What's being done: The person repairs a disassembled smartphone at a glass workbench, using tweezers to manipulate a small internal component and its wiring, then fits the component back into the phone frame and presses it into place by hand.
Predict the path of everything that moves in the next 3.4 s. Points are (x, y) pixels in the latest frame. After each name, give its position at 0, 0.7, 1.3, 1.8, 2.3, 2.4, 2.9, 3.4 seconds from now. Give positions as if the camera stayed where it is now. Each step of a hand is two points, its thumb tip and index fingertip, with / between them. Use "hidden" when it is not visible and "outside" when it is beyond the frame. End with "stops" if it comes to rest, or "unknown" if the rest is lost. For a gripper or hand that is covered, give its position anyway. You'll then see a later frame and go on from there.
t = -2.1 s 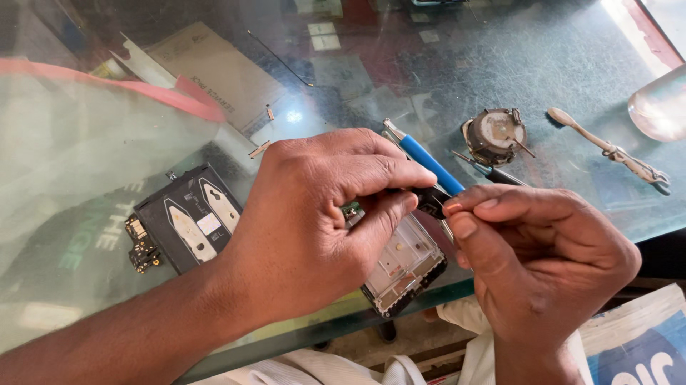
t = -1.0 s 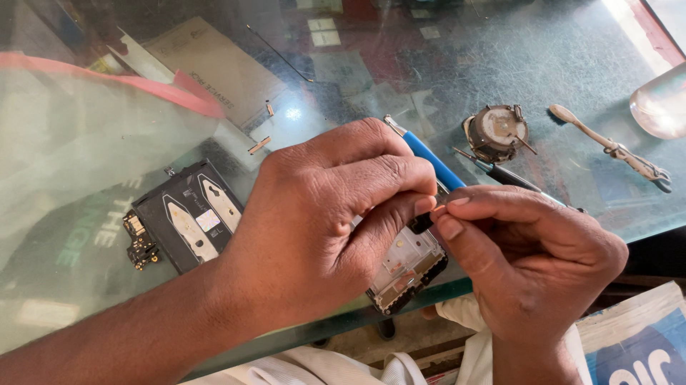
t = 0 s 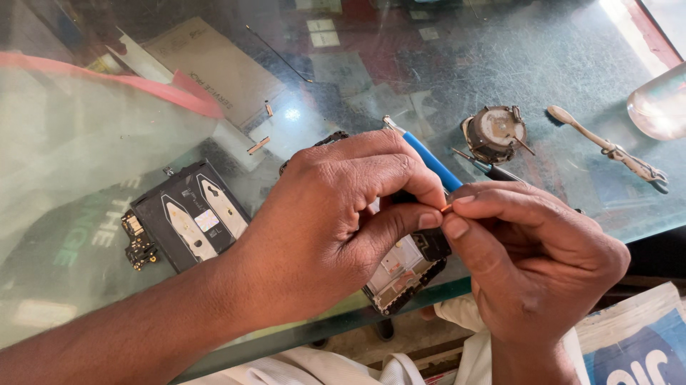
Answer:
black plastic speaker module: (424, 234) (410, 242) (419, 228) (410, 214) (422, 210) (421, 203) (426, 220) (409, 214)
tiny orange adhesive gasket: (445, 209) (440, 211) (450, 216) (479, 275) (524, 366) (516, 275) (451, 222) (440, 213)
left hand: (433, 218)/(431, 206) (431, 230)/(427, 216) (428, 234)/(435, 214) (417, 217)/(425, 201) (415, 208)/(429, 191) (414, 207)/(432, 185) (427, 230)/(436, 210) (424, 223)/(430, 209)
right hand: (454, 205)/(472, 190) (459, 201)/(480, 190) (473, 209)/(496, 202) (526, 334)/(576, 319) (539, 334)/(598, 294) (532, 277)/(582, 239) (479, 222)/(531, 217) (455, 206)/(476, 196)

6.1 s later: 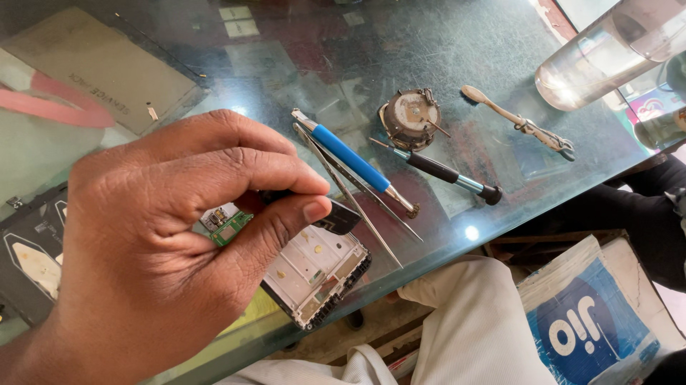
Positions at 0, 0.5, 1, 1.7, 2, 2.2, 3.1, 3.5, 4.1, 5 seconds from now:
black plastic speaker module: (322, 212) (323, 212) (326, 205) (330, 170) (330, 174) (327, 171) (322, 212) (333, 211) (335, 199) (331, 179)
tiny orange adhesive gasket: hidden hidden hidden (386, 163) (378, 163) (374, 166) (385, 154) (340, 188) (338, 176) hidden
left hand: (312, 197)/(314, 185) (315, 195)/(316, 184) (325, 192)/(329, 176) (302, 170)/(324, 151) (294, 176)/(326, 148) (301, 170)/(311, 155) (302, 174)/(325, 159) (314, 183)/(334, 168) (313, 178)/(339, 150) (316, 172)/(337, 156)

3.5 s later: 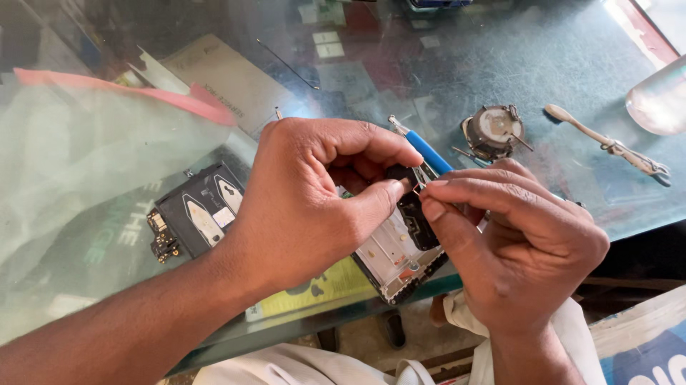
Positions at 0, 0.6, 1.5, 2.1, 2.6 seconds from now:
black plastic speaker module: (412, 209) (414, 198) (413, 180) stops
left hand: (397, 183)/(416, 171) (397, 178)/(423, 155) (401, 172)/(422, 160) (407, 171)/(421, 161) (403, 179)/(416, 165)

